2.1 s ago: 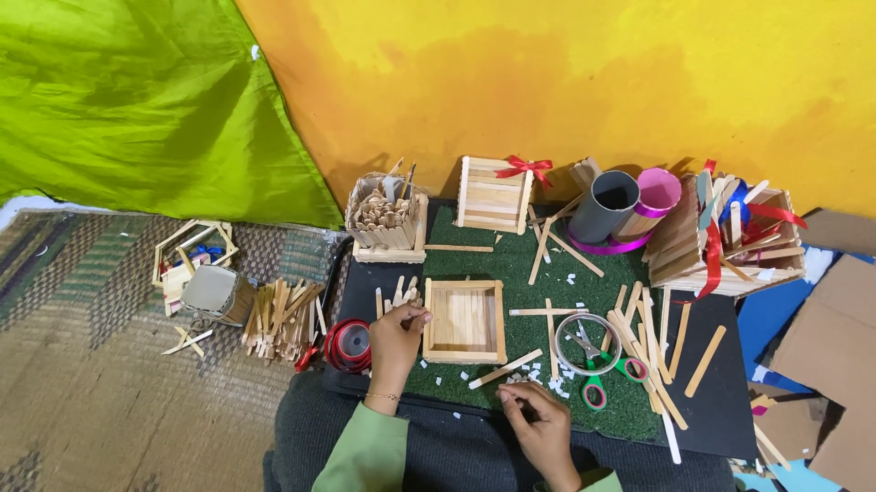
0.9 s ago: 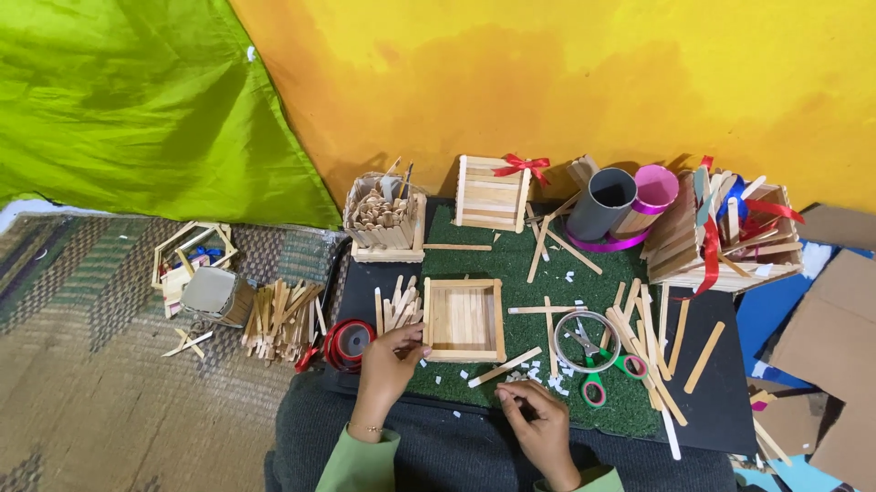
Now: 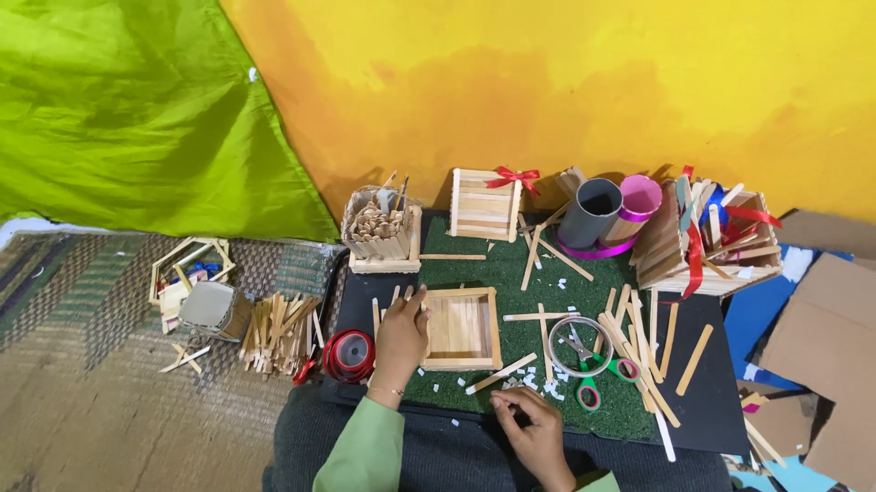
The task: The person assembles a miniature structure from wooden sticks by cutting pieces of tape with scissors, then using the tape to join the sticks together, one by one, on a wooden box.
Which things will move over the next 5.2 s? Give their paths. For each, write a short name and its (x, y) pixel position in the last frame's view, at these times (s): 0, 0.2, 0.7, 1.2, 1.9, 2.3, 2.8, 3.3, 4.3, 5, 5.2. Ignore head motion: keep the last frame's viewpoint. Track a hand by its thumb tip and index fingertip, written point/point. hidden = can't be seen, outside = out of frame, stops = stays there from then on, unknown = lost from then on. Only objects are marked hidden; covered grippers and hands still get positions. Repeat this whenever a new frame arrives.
wooden craft stick: (542, 316) (542, 316) (542, 316) (542, 316) hidden hidden (505, 356) (479, 427) (470, 419) stops
left hand: (426, 315)/(424, 288) (426, 317)/(422, 290) (454, 366)/(449, 366) (463, 388)/(465, 385) (455, 396)/(459, 384) (448, 395)/(450, 382) (464, 414)/(459, 368) (445, 419)/(440, 403) (435, 407)/(443, 411) (441, 408)/(448, 415) (443, 408)/(448, 417)
right hand: (495, 404)/(492, 397) (495, 405)/(493, 397) (539, 391)/(537, 374) (529, 380)/(533, 360) (529, 332)/(509, 316) (550, 304)/(535, 291) (548, 389)/(553, 389) (511, 441)/(537, 435) (512, 424)/(499, 418) (502, 434)/(504, 425) (502, 435)/(505, 428)

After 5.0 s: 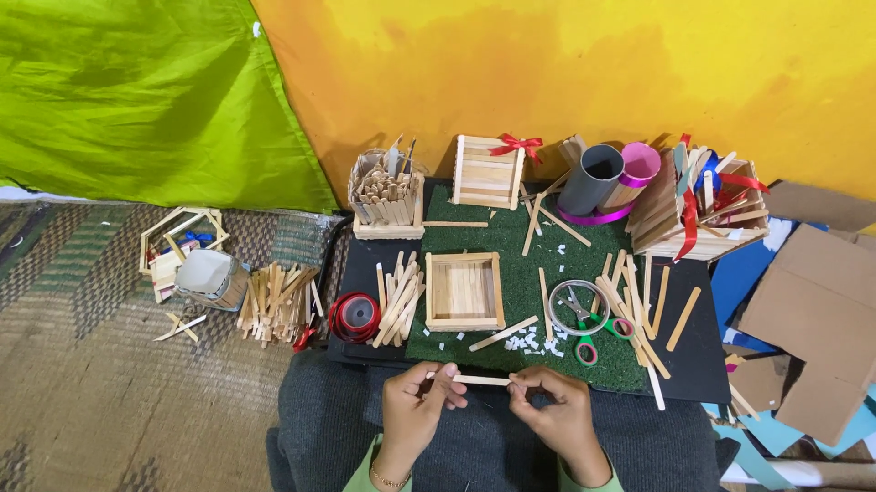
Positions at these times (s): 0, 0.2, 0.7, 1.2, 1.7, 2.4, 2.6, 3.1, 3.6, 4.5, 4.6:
left hand: (453, 369)/(459, 377) (455, 369)/(459, 378) (457, 368)/(460, 374) (448, 362)/(454, 370) (456, 365)/(462, 372) (456, 379)/(461, 356) (456, 378)/(462, 362) (458, 379)/(460, 366) (460, 385)/(462, 369) (453, 375)/(457, 349) (455, 373)/(457, 358)
right hand: (511, 393)/(512, 384) (510, 395)/(513, 387) (514, 388)/(513, 381) (548, 355)/(549, 340) (553, 352)/(566, 328) (521, 385)/(521, 373) (517, 386)/(518, 376) (515, 390)/(517, 377) (515, 393)/(517, 381) (517, 385)/(520, 374) (517, 386)/(520, 374)

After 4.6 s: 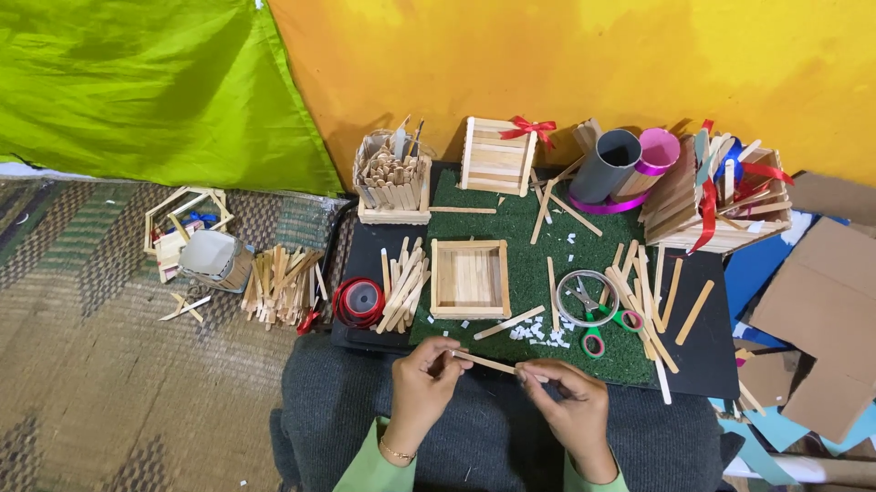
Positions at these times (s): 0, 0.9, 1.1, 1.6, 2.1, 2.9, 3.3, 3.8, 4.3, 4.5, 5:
wooden craft stick: (487, 362) (502, 353) (493, 356) (468, 319) stops
left hand: (457, 364)/(460, 348) (458, 347)/(455, 324) (458, 352)/(459, 340) (429, 325)/(429, 313) (430, 320)/(430, 308) (436, 320)/(433, 315) (433, 321)/(429, 313) (482, 343)/(474, 337) (487, 341)/(482, 338) stops
right hand: (521, 379)/(524, 367) (540, 369)/(543, 356) (526, 375)/(530, 360) (503, 327)/(514, 311) (507, 318)/(512, 306) (507, 315)/(515, 301) (578, 321)/(577, 308) (569, 338)/(574, 323) (574, 330)/(579, 318) (564, 333)/(571, 320) (563, 335)/(566, 320)

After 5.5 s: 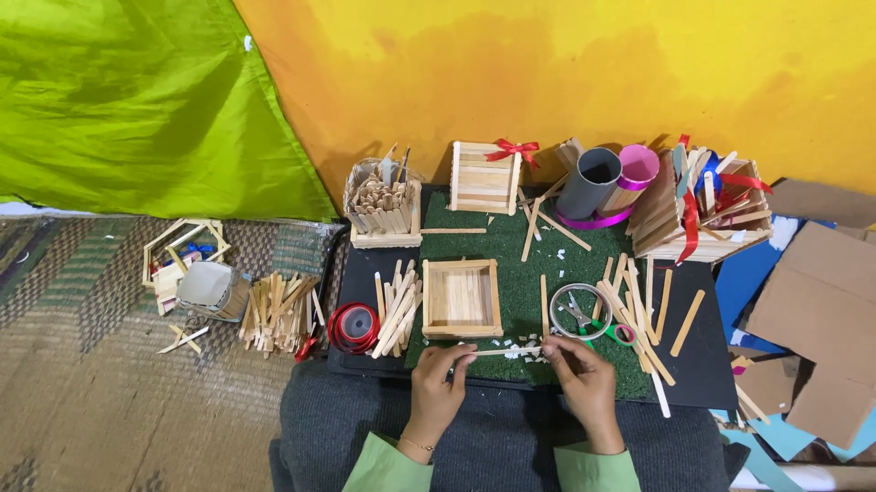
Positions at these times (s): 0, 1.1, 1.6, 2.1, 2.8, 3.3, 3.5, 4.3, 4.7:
wooden craft stick: (506, 351) (504, 355) (495, 358) (495, 358) (502, 363) (524, 322) (481, 346) (501, 375) (502, 376)
left hand: (471, 361)/(472, 347) (442, 343)/(425, 322) (424, 344)/(424, 333) (420, 346)/(425, 332) (424, 353)/(423, 340) (429, 347)/(417, 336) (454, 360)/(445, 344) (464, 372)/(458, 367) (464, 373)/(459, 357)
right hand: (546, 352)/(546, 340) (546, 356)/(543, 338) (504, 347)/(495, 330) (505, 344)/(496, 329) (544, 364)/(534, 351) (543, 361)/(539, 344) (509, 380)/(501, 362) (566, 389)/(543, 359) (571, 353)/(570, 340)

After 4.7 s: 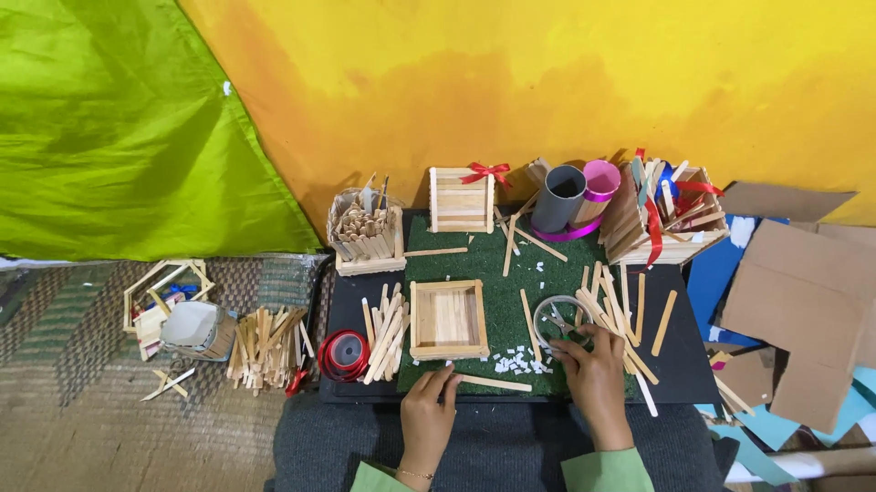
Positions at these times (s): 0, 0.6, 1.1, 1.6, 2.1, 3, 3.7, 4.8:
wooden craft stick: (494, 383) (493, 373) (493, 373) (487, 369) (491, 368) (491, 360) stops
white tape roll: (563, 323) (522, 353) (476, 422) (469, 437) (467, 402) (486, 414) (488, 412) hidden
left hand: (457, 382)/(451, 367) (476, 390)/(463, 363) (486, 429)/(486, 430) (479, 448)/(481, 443) (477, 419)/(478, 425) (501, 437)/(497, 438) (500, 442)/(495, 435) (486, 426)/(486, 426)
right hand: (558, 354)/(556, 342) (554, 367)/(550, 351) (505, 404)/(500, 387) (528, 385)/(528, 371) (534, 378)/(531, 362) (508, 423)/(506, 411) (507, 423)/(510, 396) (496, 426)/(494, 419)

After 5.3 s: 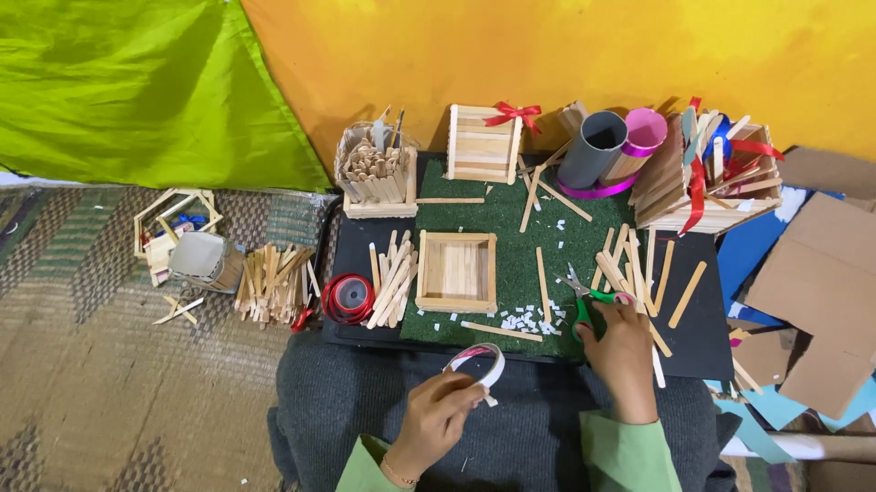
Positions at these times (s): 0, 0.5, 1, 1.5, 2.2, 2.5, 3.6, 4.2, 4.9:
white tape roll: (474, 370) (452, 367) (444, 367) (442, 366) (445, 368) (444, 367) (443, 368) (454, 370) (453, 368)
green-handled scissors: (587, 297) (586, 295) (548, 418) (486, 456) (486, 458) (481, 456) (486, 435) (513, 416) (518, 393)
left hand: (476, 398)/(486, 390) (467, 406)/(471, 408) (443, 410)/(449, 414) (436, 404)/(444, 410) (437, 402)/(444, 410) (434, 402)/(444, 410) (431, 398)/(442, 397) (455, 402)/(464, 402) (465, 405)/(469, 398)
right hand: (582, 329)/(598, 305) (586, 328)/(608, 291) (536, 438)/(536, 389) outside/(479, 443) outside/(477, 444) (494, 491)/(475, 442) (502, 459)/(488, 425) (493, 443)/(515, 405) (494, 417)/(518, 379)

